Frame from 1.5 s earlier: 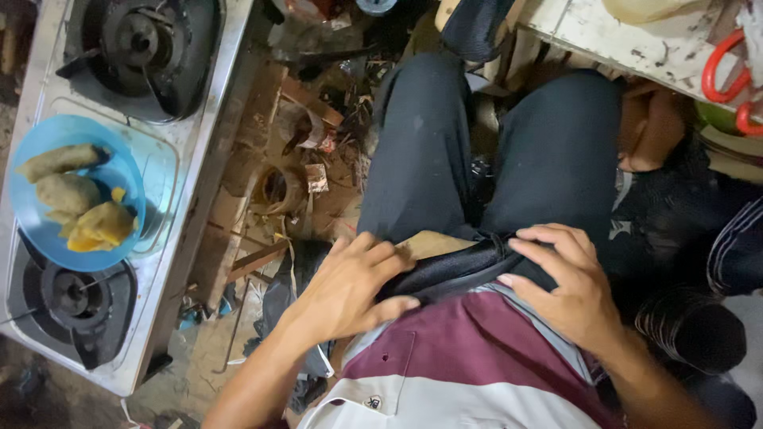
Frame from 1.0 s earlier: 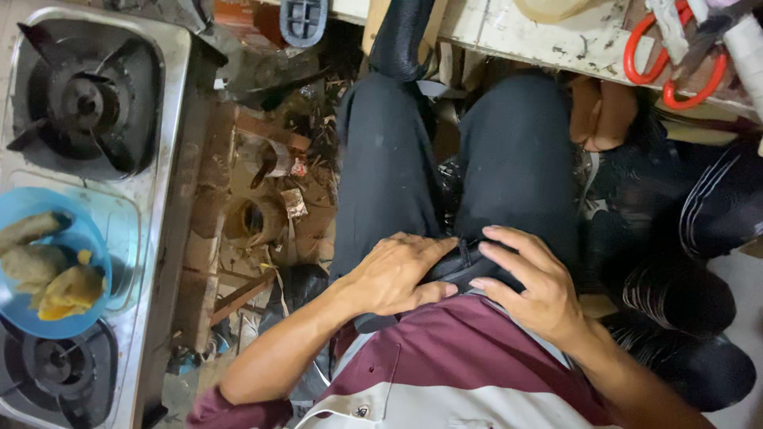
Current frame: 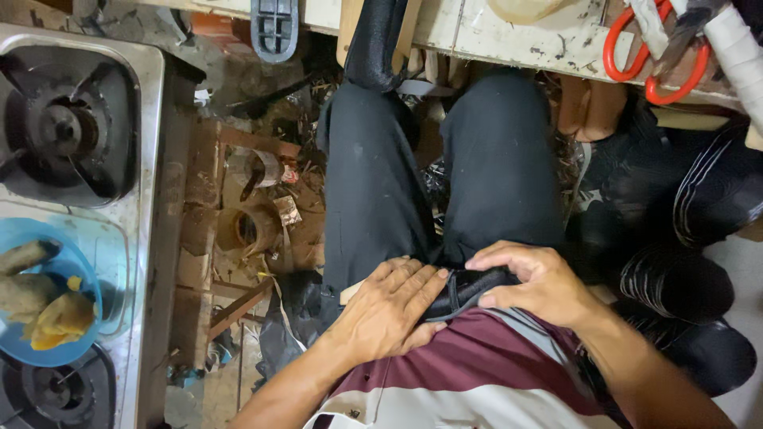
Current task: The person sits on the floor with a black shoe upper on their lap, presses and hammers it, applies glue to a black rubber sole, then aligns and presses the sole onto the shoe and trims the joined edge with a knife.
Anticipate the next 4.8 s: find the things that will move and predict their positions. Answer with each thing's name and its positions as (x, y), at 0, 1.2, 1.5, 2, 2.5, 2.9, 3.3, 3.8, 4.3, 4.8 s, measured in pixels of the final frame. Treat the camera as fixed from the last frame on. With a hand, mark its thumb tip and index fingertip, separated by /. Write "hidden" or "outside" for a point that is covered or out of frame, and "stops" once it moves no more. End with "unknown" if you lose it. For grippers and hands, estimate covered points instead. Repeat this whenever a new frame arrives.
black shoe on wooden last: (455, 293) (457, 243) (457, 241) (424, 289) (440, 283) (447, 286) (447, 290) (437, 285) (428, 282) (449, 289)
left hand: (440, 327)/(443, 272) (460, 237)/(403, 109) (443, 217)/(414, 134) (375, 303)/(382, 272) (428, 313)/(428, 285) (420, 310)/(421, 285) (424, 320)/(425, 295) (393, 311)/(383, 251) (432, 309)/(419, 263) (445, 330)/(440, 289)
right hand: (487, 304)/(476, 273) (481, 271)/(473, 216) (476, 266)/(470, 226) (458, 294)/(455, 262) (446, 309)/(452, 295) (466, 310)/(467, 278) (467, 301)/(473, 280) (474, 305)/(471, 255) (443, 309)/(450, 279) (448, 318)/(464, 306)

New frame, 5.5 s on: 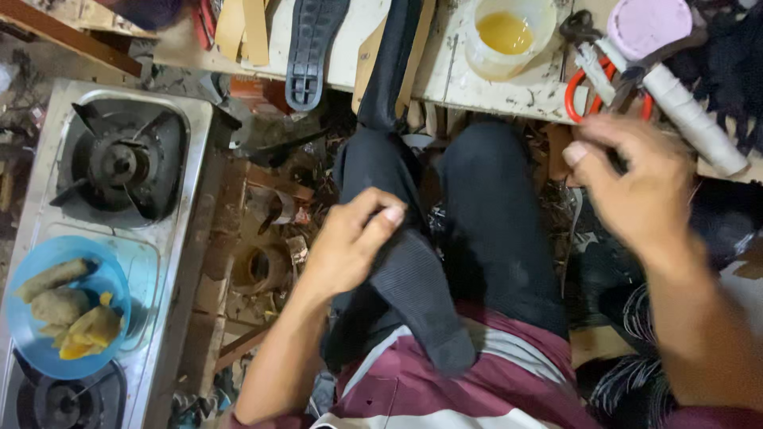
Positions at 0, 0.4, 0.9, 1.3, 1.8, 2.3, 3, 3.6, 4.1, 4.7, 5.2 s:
black shoe on wooden last: (414, 286) (446, 270) (458, 281) (457, 275) (460, 279) (456, 280) (493, 306) (504, 264) (450, 232) (453, 245) (457, 244)
hammer with white-wrapped handle: (677, 101) (668, 92) (544, 260) (553, 257) (542, 234) (541, 218) (612, 300) (625, 312) (548, 365) (559, 316) (551, 287)
left hand: (394, 214)/(396, 213) (434, 187)/(446, 172) (454, 193)/(458, 202) (489, 219)/(468, 206) (500, 248)/(471, 209) (493, 247)/(466, 212) (511, 324)/(526, 267) (491, 325)/(503, 291) (440, 231)/(474, 244) (443, 260)/(458, 241) (452, 267)/(467, 252)
right hand: (573, 149)/(585, 126) (651, 92)/(672, 48) (517, 248)/(508, 233) (522, 255)/(515, 242) (516, 230)/(510, 221) (510, 218)/(503, 219) (564, 308)/(547, 286) (566, 280)/(579, 233) (508, 342)/(508, 313) (513, 309)/(513, 286) (508, 282)/(512, 267)

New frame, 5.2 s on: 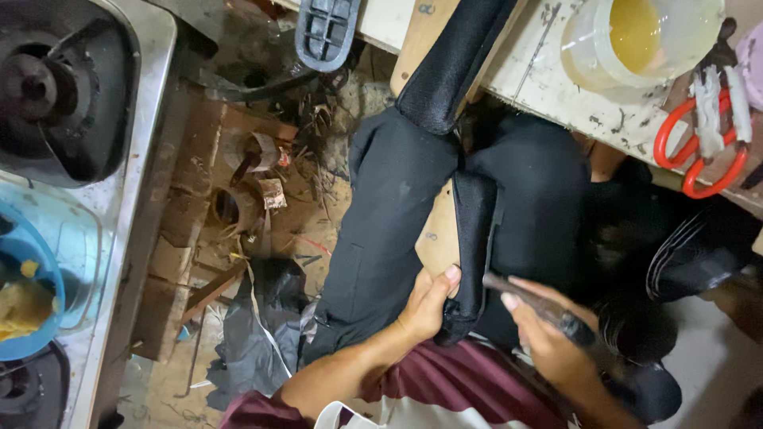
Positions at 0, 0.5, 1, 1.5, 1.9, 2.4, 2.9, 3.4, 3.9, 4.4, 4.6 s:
black shoe on wooden last: (460, 244) (465, 250) (465, 249) (467, 253) (460, 254) (461, 253) (464, 266) (465, 268) (462, 271) (476, 293) (491, 350)
hammer with white-wrapped handle: (554, 322) (558, 284) (581, 292) (579, 330) (587, 289) (565, 280) (585, 298) (594, 283) (592, 245) (631, 347) (623, 403)
left hand: (452, 271)/(468, 252) (456, 276)/(470, 251) (456, 271)/(472, 249) (465, 271)/(468, 232) (471, 205)/(467, 186) (486, 213)/(472, 195) (486, 225)/(488, 201) (493, 235)/(491, 210) (492, 237)/(489, 212) (488, 318)/(493, 263) (489, 384)/(502, 333)
right hand: (509, 300)/(514, 282) (521, 258)/(520, 293) (533, 288)/(527, 265) (525, 326)/(520, 301) (538, 275)/(542, 246) (514, 264)/(514, 236) (531, 279)/(538, 247) (533, 270)/(535, 239) (538, 251)/(526, 223) (557, 330)/(553, 293) (549, 387)/(532, 344)

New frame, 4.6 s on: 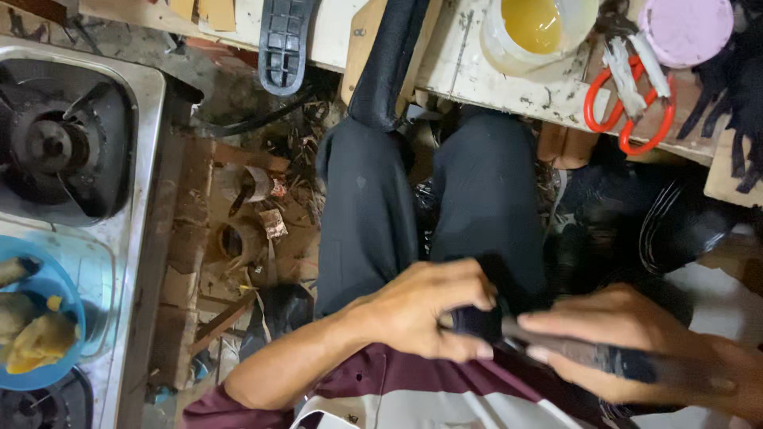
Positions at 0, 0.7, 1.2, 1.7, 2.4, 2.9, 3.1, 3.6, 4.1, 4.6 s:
black shoe on wooden last: (475, 324) (469, 383) (468, 332) (435, 246) (446, 243) (448, 247) (447, 248) (446, 243) (441, 245) (437, 219)
hammer with white-wrapped handle: (614, 361) outside (544, 365) (539, 318) (546, 282) (528, 301) (544, 299) (540, 310) (546, 329) (531, 321)
left hand: (478, 357)/(481, 306) (466, 422)/(482, 377) (457, 364)/(458, 317) (431, 258)/(442, 245) (442, 272)/(448, 252) (445, 273)/(446, 246) (442, 271)/(447, 251) (441, 270)/(446, 248) (434, 272)/(442, 248) (395, 276)/(388, 214)
right hand: (543, 359)/(520, 319) (538, 418)/(521, 383) (488, 370)/(496, 291) (486, 314)/(478, 271) (498, 293)/(491, 272) (482, 299)/(476, 279) (493, 301)/(487, 275) (491, 306)/(484, 283) (505, 323)/(501, 293) (496, 304)/(503, 283)

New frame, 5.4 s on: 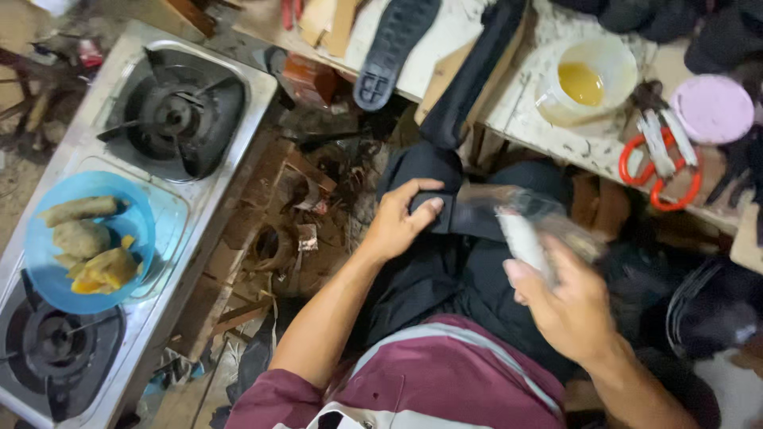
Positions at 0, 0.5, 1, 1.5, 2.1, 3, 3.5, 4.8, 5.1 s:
black shoe on wooden last: (479, 212) (496, 223) (495, 223) (496, 220) (492, 213) (499, 217) (493, 219) (494, 211) (489, 211)
hammer with white-wrapped handle: (525, 238) (626, 347) (590, 298) (599, 374) (535, 276) (556, 284) (587, 277) (551, 280) (535, 283)
left hand: (439, 207)/(439, 190) (445, 206)/(446, 189) (444, 208)/(445, 192) (444, 204)/(445, 189) (458, 218)/(457, 185) (469, 208)/(481, 179) (467, 213)/(476, 186) (463, 207)/(477, 176) (460, 218)/(481, 178)
right hand: (519, 272)/(524, 259) (564, 333)/(561, 327) (567, 309)/(561, 301) (536, 339)/(536, 317) (518, 294)/(531, 285) (536, 312)/(554, 321) (552, 295)/(565, 281) (527, 313)/(532, 311) (518, 306)/(514, 295)

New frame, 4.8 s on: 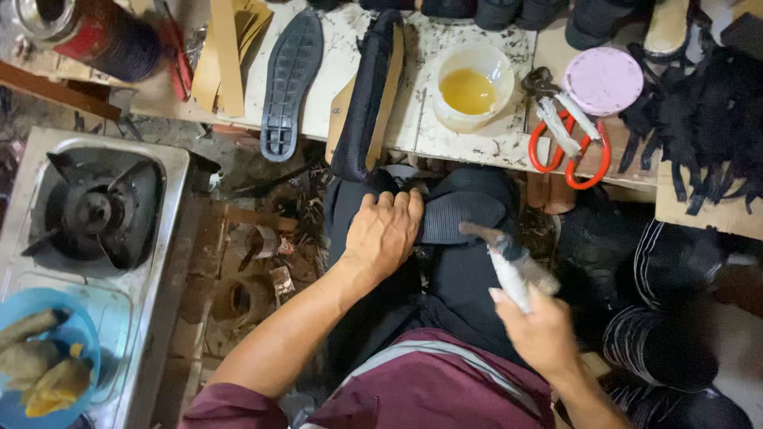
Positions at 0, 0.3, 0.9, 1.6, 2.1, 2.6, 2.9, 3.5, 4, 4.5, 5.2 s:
black shoe on wooden last: (436, 218) (430, 220) (431, 223) (422, 220) (440, 286) (438, 284) (437, 285) (441, 293) (441, 298) (421, 277) (432, 294)
hammer with white-wrapped handle: (508, 269) (491, 277) (624, 355) (472, 252) (527, 284) (528, 270) (603, 149) (617, 137) stops
left hand: (406, 221)/(411, 188) (405, 234)/(414, 190) (404, 262)/(377, 210) (393, 249)/(371, 212) (428, 223)/(439, 215) (432, 225)/(441, 221) (422, 240)/(431, 217) (431, 257)/(431, 226) (433, 260)/(432, 228) (369, 228)/(382, 209) (413, 252)/(413, 225)
right hand: (497, 305)/(502, 301) (485, 302)/(478, 292) (558, 327)/(541, 304) (465, 289)/(471, 276) (515, 267)/(503, 245) (498, 251)/(495, 248) (581, 149)/(604, 113) (470, 243)/(469, 223) (464, 269)/(457, 235) (479, 346)/(476, 286) (458, 280)/(456, 250)

